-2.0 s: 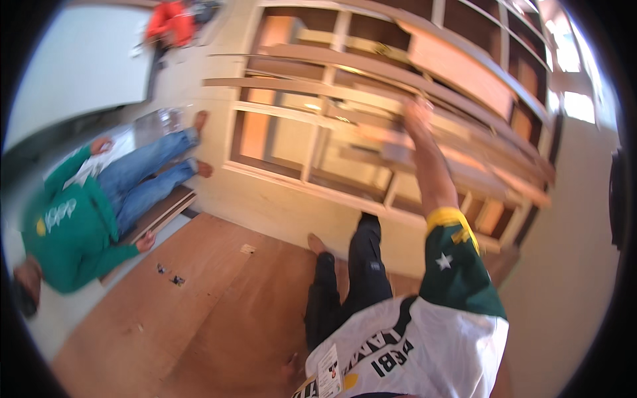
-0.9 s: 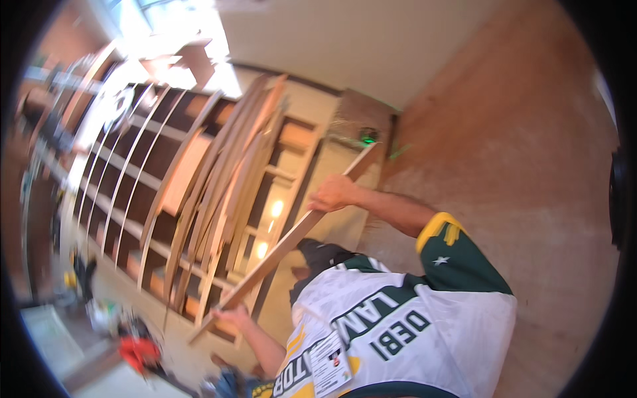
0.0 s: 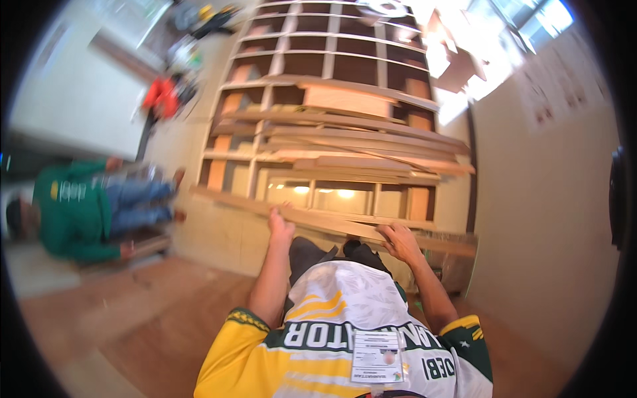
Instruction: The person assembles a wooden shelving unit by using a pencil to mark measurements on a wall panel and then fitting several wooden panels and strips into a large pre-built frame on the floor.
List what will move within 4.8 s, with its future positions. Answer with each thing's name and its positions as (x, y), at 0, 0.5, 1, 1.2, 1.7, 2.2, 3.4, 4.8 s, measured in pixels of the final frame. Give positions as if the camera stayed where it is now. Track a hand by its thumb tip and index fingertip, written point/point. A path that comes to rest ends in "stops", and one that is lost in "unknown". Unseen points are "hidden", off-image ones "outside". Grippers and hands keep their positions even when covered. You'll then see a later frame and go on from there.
brown laminated wooden strip: (333, 224) (252, 224) (210, 243) (155, 260) (71, 268) (85, 260) (102, 228) (102, 137)
left hand: (273, 206)/(280, 202) (236, 230)/(245, 218) (153, 265)/(154, 249) (107, 285)/(107, 271) unknown
right hand: (382, 246)/(382, 224) (370, 228)/(367, 212) (335, 220)/(334, 208) (265, 231)/(270, 214) (110, 262)/(105, 253) (91, 263)/(92, 258) (128, 238)/(129, 228) (141, 203)/(148, 197)

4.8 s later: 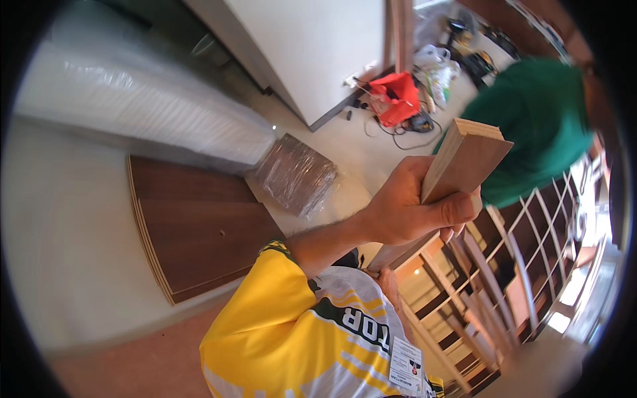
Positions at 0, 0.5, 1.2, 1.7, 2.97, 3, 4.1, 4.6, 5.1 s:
brown laminated wooden strip: (443, 189) (295, 163) (383, 138) (419, 336) (438, 368) (439, 368) (436, 334) stops
pale-edged wooden strip: hidden hidden hidden hidden (519, 353) (519, 353) (519, 353) (519, 353) (245, 267)
left hand: (468, 211)/(467, 202) (310, 123)/(321, 101) (448, 108)/(463, 134) (416, 327)/(450, 335) (418, 341)/(429, 330) (422, 345)/(434, 333) (407, 310)/(385, 304) (352, 250)/(305, 248) (284, 255)/(264, 250)
right hand: (365, 272)/(374, 266) (348, 190)/(357, 175) (372, 185)/(382, 188) (388, 258)/(388, 260) (454, 379)/(447, 378) (455, 378)/(448, 377) (449, 342)/(446, 341) (445, 327)/(442, 327) (437, 339)/(434, 339)

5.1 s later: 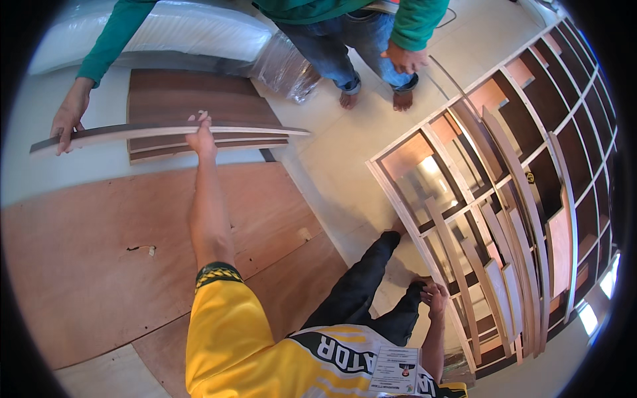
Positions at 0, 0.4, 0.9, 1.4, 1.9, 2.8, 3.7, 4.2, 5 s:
pale-edged wooden strip: (169, 129) (179, 157) (374, 303) (405, 367) (471, 305) (497, 292) (500, 284) (491, 281) (480, 283)
left hand: (207, 118)/(196, 116) (214, 150)/(209, 139) outside unknown
right hand: (434, 283)/(432, 283) (435, 282)/(432, 281) (337, 287)/(367, 251) (440, 366)/(458, 361) (477, 331)/(491, 324) (518, 298)/(528, 295) (510, 306)/(517, 304) (524, 295)/(532, 290) (510, 296)/(521, 295)

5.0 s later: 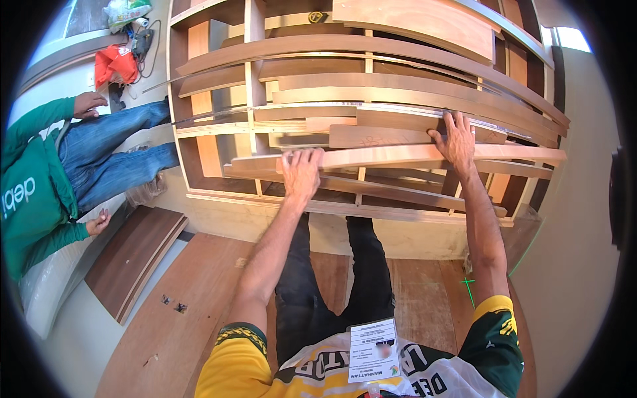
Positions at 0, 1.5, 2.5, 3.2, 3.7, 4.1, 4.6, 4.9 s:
brown laminated wooden strip: (373, 189) (373, 189) (373, 189) (373, 189) (373, 189) (373, 189) (372, 191) (360, 209)
brown laminated wooden strip: hidden hidden (418, 150) (431, 149) (378, 206) (373, 198) (374, 188) (359, 208)
wide plywood plank: (418, 121) (430, 129) (428, 101) stops
left hand: (313, 164)/(318, 151) (332, 137)/(335, 100) (327, 132)/(327, 114) (316, 132)/(316, 134) (234, 165)/(235, 165) (271, 189)/(257, 169) (306, 185)/(307, 172) (298, 203)/(302, 195)
right hand: (432, 132)/(446, 116) (445, 137)/(461, 159) (439, 149)/(450, 148) (445, 147)/(438, 144) (430, 205)/(417, 198) (406, 204)/(409, 208) (384, 193)/(387, 184) (390, 221)/(387, 205)

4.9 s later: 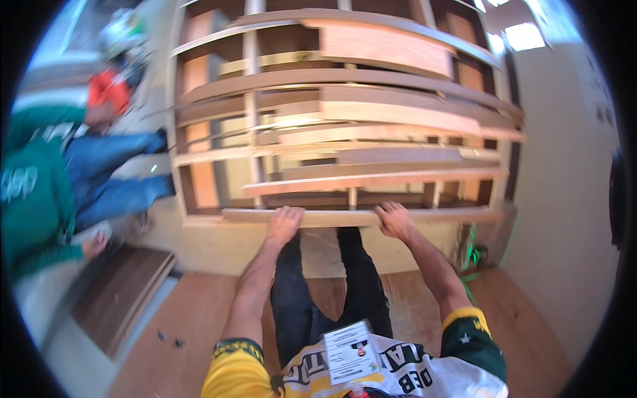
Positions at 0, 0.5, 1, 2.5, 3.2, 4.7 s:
brown laminated wooden strip: (353, 219) (347, 260) (323, 273) (186, 236) (137, 309) (91, 311)
brown laminated wooden strip: (353, 216) (335, 272) (311, 298) (140, 315) (126, 330) (72, 310)
left hand: (297, 219)/(300, 212) (307, 281)/(309, 269) (236, 301)/(238, 290) (166, 329)/(152, 310) (149, 315)/(149, 317) (95, 281)/(99, 284)
right hand: (383, 224)/(378, 211) (354, 283)/(351, 267) (400, 293)/(420, 284) (270, 330)/(273, 274) (141, 348)/(135, 341) (62, 314)/(56, 304)

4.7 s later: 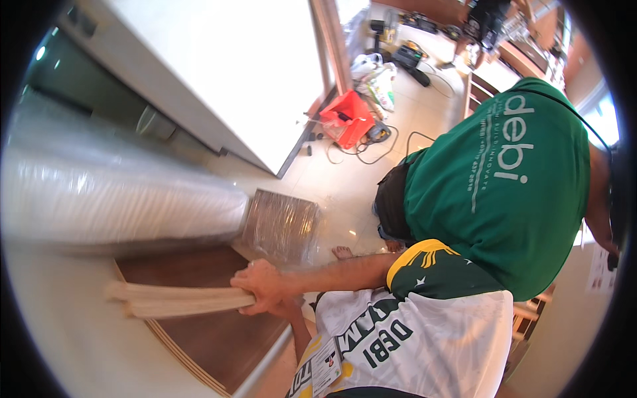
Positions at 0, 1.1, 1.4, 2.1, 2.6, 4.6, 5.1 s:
brown laminated wooden strip: (214, 304) (375, 14) (430, 19) (507, 55) (526, 111) (514, 155) (516, 156)
brown laminated wooden strip: (214, 297) (383, 14) (438, 21) (511, 59) (529, 111) (515, 156) (517, 157)
long brown trim strip: (502, 251) (502, 251) (502, 251) (502, 251) (502, 251) (513, 251) (515, 247)
left hand: (281, 285)/(278, 290) (393, 82)/(389, 77) (433, 78)/(431, 74) (484, 79)/(485, 76) (478, 98)/(480, 97) (505, 152)/(505, 147) (510, 156)/(511, 150)
right hand: (245, 309)/(244, 288) (385, 17)/(402, 19) (440, 23)/(451, 28) (492, 52)/(502, 60) (526, 99)/(527, 109) (486, 225)/(483, 231) (490, 222)/(488, 227)

